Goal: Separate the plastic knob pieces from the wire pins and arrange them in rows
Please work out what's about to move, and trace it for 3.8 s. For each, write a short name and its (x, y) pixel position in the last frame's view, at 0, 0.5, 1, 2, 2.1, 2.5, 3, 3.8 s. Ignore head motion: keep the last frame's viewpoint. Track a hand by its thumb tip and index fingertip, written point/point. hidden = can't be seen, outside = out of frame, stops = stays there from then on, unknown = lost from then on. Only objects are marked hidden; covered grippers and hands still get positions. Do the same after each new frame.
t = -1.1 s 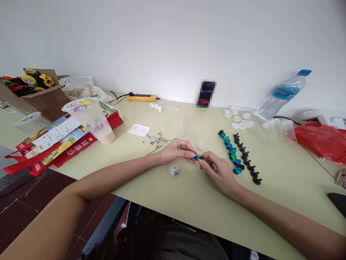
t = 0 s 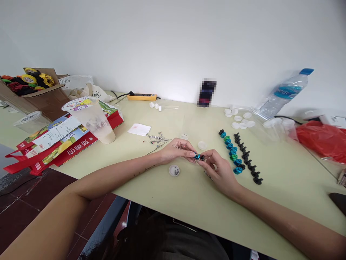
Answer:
right hand: (200, 161)/(201, 160) (201, 160)/(201, 165) (202, 160)/(203, 169) (200, 161)/(202, 165) (200, 160)/(202, 167) (202, 160)/(203, 168) (200, 162)/(203, 161) (200, 161)/(202, 160)

